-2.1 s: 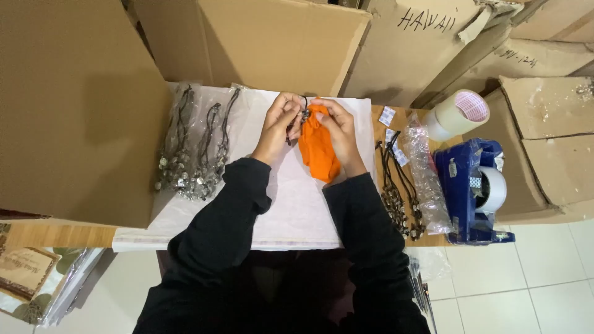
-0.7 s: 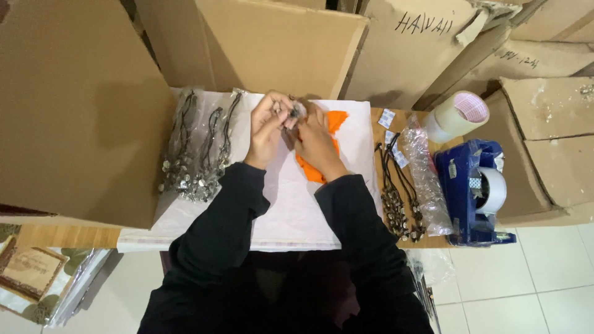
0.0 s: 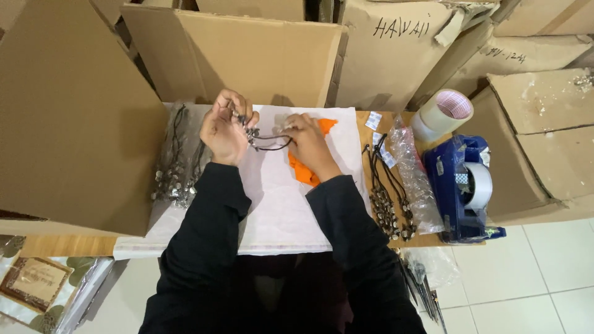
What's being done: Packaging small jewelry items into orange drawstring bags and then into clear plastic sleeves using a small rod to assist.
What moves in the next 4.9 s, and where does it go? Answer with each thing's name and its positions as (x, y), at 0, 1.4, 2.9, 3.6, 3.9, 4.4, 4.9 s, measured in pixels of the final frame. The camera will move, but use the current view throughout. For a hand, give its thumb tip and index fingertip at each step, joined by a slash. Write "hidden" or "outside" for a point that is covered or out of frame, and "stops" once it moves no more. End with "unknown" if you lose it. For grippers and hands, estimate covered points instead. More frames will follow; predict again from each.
black cord necklace with silver beads: (254, 138) (288, 141) (284, 150) stops
left hand: (217, 103)/(236, 101) (286, 119)/(284, 111) (291, 122)/(288, 116) (284, 117)/(283, 113) (282, 116)/(280, 111) stops
right hand: (286, 140)/(281, 136) (298, 124)/(308, 110) (297, 114)/(292, 115) (292, 114)/(289, 109) (290, 117)/(287, 112) (290, 117)/(288, 114) (295, 117)/(290, 118)

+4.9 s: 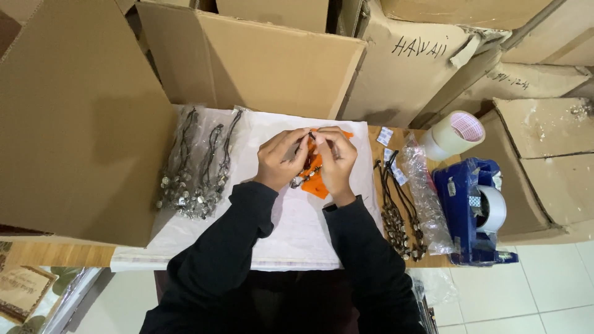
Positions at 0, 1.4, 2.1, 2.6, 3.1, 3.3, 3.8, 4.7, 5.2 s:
black cord necklace with silver beads: (306, 167) (315, 165) (308, 166) (298, 161) (302, 145) (300, 142) (302, 152) (302, 131) (309, 134)
left hand: (304, 135)/(309, 130) (320, 137)/(317, 133) (309, 134)/(312, 129) (279, 111)/(278, 106) (267, 53)/(268, 45) (283, 47)/(282, 35) (347, 78)/(357, 68) (411, 209)/(437, 205) (417, 197)/(434, 195)
right hand: (319, 134)/(313, 135) (317, 135)/(324, 129) (318, 130)/(314, 124) (292, 151)/(292, 160) (310, 137)/(301, 159) (307, 137)/(300, 150) (295, 149)/(291, 144) (385, 189)/(378, 177) (396, 181)/(377, 171)

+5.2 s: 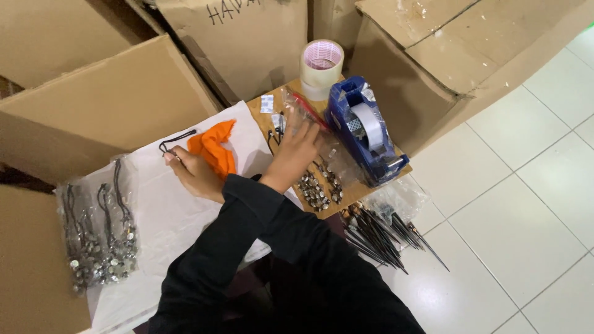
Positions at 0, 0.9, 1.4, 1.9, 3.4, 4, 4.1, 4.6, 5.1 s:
black cord necklace with silver beads: (166, 151) (191, 136) (159, 126) (131, 157) (140, 187) (183, 148) (181, 146) (162, 165) (174, 166)
clear plastic sleeve: (314, 139) (198, 189) (170, 180) (148, 197) (96, 184) (126, 145) (125, 141) (62, 141) (73, 150)
left hand: (307, 147)/(319, 137) (196, 200)/(196, 202) outside (140, 180)/(125, 164) (88, 175)/(81, 185) (173, 179)/(152, 165) (188, 179)/(174, 167) (150, 173)/(140, 170) (146, 173)/(126, 180)
right hand: (277, 145)/(264, 143) (175, 139)/(177, 136) (146, 125)/(153, 129) (116, 166)/(125, 161) (142, 219)/(139, 195) (168, 163)/(175, 154) (164, 158)/(173, 151) (151, 198)/(158, 180) (165, 191)/(168, 175)

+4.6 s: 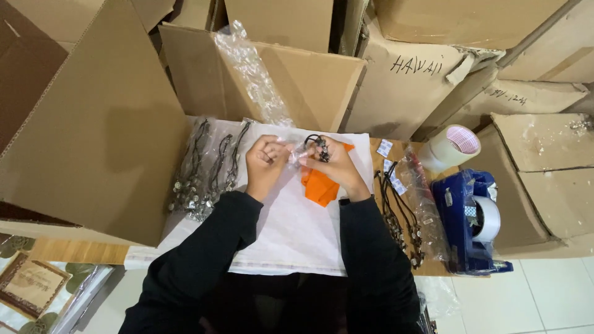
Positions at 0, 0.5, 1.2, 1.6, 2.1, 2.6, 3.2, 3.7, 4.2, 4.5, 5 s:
black cord necklace with silver beads: (320, 149) (316, 153) (323, 146) (322, 145) (334, 150) (338, 141) (341, 137) (338, 132) (355, 134) (356, 134) (367, 136)
clear plastic sleeve: (260, 88) (256, 98) (270, 114) (284, 138) (310, 172) (310, 199) (286, 188) (294, 189) (309, 177) (313, 172) (321, 169)
left hand: (290, 147)/(282, 140) (288, 145)/(269, 141) (287, 162)/(273, 128) (303, 155)/(304, 138) (304, 170)/(305, 162) (335, 202)/(327, 168) (303, 148)/(294, 134) (319, 170)/(306, 143) (318, 172)/(317, 158) (319, 173)/(320, 156) (316, 179)/(317, 168)
right hand: (294, 169)/(308, 158) (295, 168)/(306, 158) (305, 153)/(315, 151) (308, 149)/(326, 151) (333, 132)/(328, 143) (346, 121)/(339, 134) (352, 118)/(340, 129) (315, 131)/(328, 131) (347, 119)/(360, 127) (347, 119)/(361, 126) (366, 116)/(376, 126)

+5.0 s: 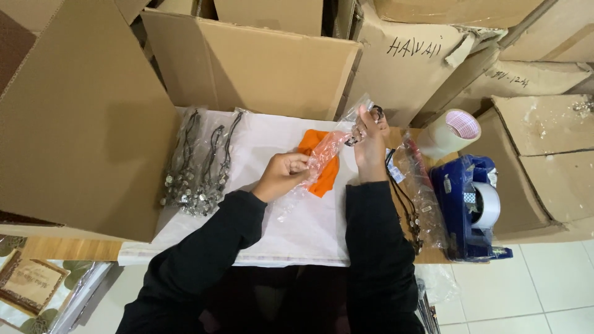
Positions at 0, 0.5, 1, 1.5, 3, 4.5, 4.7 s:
black cord necklace with silver beads: (364, 126) (373, 128) (377, 130) (392, 130) (389, 123) (406, 93) (384, 109)
clear plastic sleeve: (317, 161) (325, 161) (329, 155) (343, 150) (329, 149) (317, 187) (316, 187)
left hand: (313, 172)/(313, 160) (316, 183)/(314, 164) (313, 172)/(321, 164) (311, 178)/(313, 165) (284, 186)/(288, 175) (320, 194)/(322, 187) (323, 195)/(323, 188)
right hand: (363, 106)/(373, 116) (378, 105)/(387, 119) (382, 106)/(391, 119) (400, 107)/(405, 124) (394, 102)/(401, 118) (455, 58)/(430, 80) (425, 66)/(401, 91)

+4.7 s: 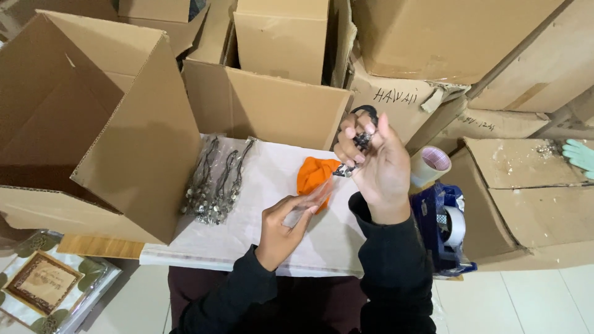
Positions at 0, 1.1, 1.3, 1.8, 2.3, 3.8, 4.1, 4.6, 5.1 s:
black cord necklace with silver beads: (360, 142) (329, 164) (333, 166) (324, 164) (322, 172) (311, 192) (308, 191) (313, 192) (305, 192)
left hand: (316, 206)/(316, 200) (323, 213)/(320, 200) (322, 214)/(320, 201) (321, 214)/(315, 201) (320, 212)/(311, 198) (318, 208)/(310, 191) (317, 200)/(311, 184) (326, 197)/(323, 185) (323, 187)/(320, 175)
right hand: (386, 115)/(371, 131) (340, 152)/(321, 157) (336, 157)/(317, 136) (328, 143)/(314, 122) (330, 143)/(317, 116) (314, 157)/(307, 150) (326, 156)/(324, 151) (336, 159)/(334, 144) (330, 151)/(328, 150)

